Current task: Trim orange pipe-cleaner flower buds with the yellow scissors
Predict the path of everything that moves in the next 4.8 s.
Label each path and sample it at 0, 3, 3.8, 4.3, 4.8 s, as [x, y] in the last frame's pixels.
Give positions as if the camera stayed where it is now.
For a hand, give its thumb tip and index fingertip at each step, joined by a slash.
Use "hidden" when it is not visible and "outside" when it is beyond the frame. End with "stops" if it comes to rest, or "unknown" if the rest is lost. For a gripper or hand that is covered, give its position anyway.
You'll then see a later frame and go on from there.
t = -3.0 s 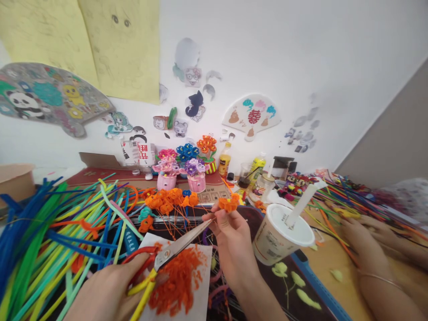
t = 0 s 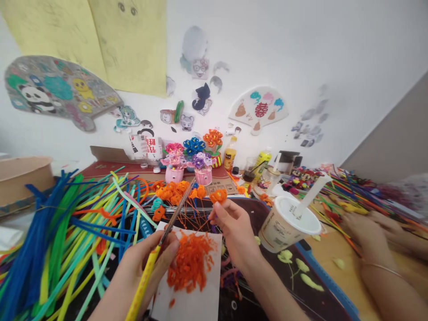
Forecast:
yellow and red handled scissors: [163, 240] [166, 248] [165, 242] [164, 237] [154, 232]
orange pipe-cleaner flower bud: [219, 196] [227, 206] [232, 209] [228, 206] [226, 200]
left hand: [183, 240]/[177, 253] [194, 254]/[171, 276] unknown
right hand: [214, 204]/[219, 215] [218, 213]/[220, 214] [224, 219]/[222, 219] [216, 211]/[219, 215] [216, 208]/[214, 208]

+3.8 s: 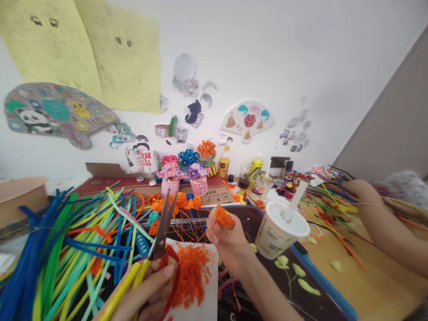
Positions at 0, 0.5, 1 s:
yellow and red handled scissors: [162, 255] [161, 251] [152, 247]
orange pipe-cleaner flower bud: [224, 218] [221, 215] [219, 209]
right hand: [217, 228]/[216, 229] [209, 221]/[213, 225] [210, 218]/[209, 218]

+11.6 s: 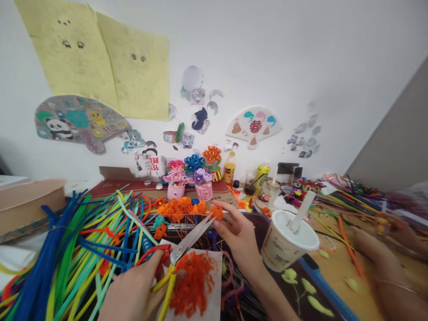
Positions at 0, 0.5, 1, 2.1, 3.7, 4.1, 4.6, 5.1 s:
yellow and red handled scissors: [176, 254] [175, 253] [175, 254] [160, 271] [167, 229] [157, 225] [151, 223] [146, 221]
orange pipe-cleaner flower bud: [216, 212] [216, 214] [216, 216] [223, 202] [204, 202] [202, 198] [195, 198] [216, 190]
left hand: [168, 269]/[167, 263] [166, 271]/[166, 267] [163, 274]/[167, 265] [133, 296]/[146, 262] [181, 233]/[172, 230] [172, 227]/[164, 227] [167, 228]/[160, 226] [164, 222]/[158, 223]
right hand: [214, 221]/[215, 202] [213, 222]/[215, 207] [213, 224]/[213, 209] [220, 197]/[213, 198] [190, 207]/[195, 210] [193, 204]/[193, 209] [189, 200]/[187, 210] [209, 197]/[208, 195]

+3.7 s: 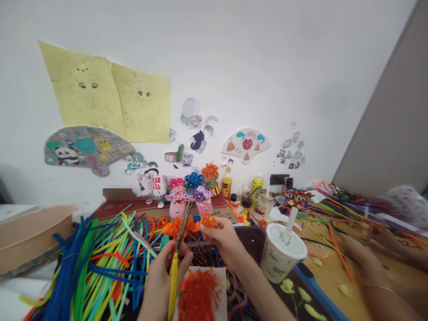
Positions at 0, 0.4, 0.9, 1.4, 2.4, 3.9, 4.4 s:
yellow and red handled scissors: [177, 249] [169, 245] [163, 243] [160, 242] [158, 247] [159, 249] [153, 249]
orange pipe-cleaner flower bud: [209, 221] [207, 217] [201, 218] [218, 208] hidden [204, 223] [202, 224]
left hand: [191, 252]/[181, 249] [183, 247]/[175, 247] [178, 247]/[171, 246] [176, 243]/[169, 244] [176, 247]/[169, 253] [178, 252]/[170, 255] [174, 249]/[166, 253]
right hand: [199, 227]/[202, 229] [201, 225]/[200, 228] [197, 221]/[196, 230] [213, 216]/[211, 214] unknown

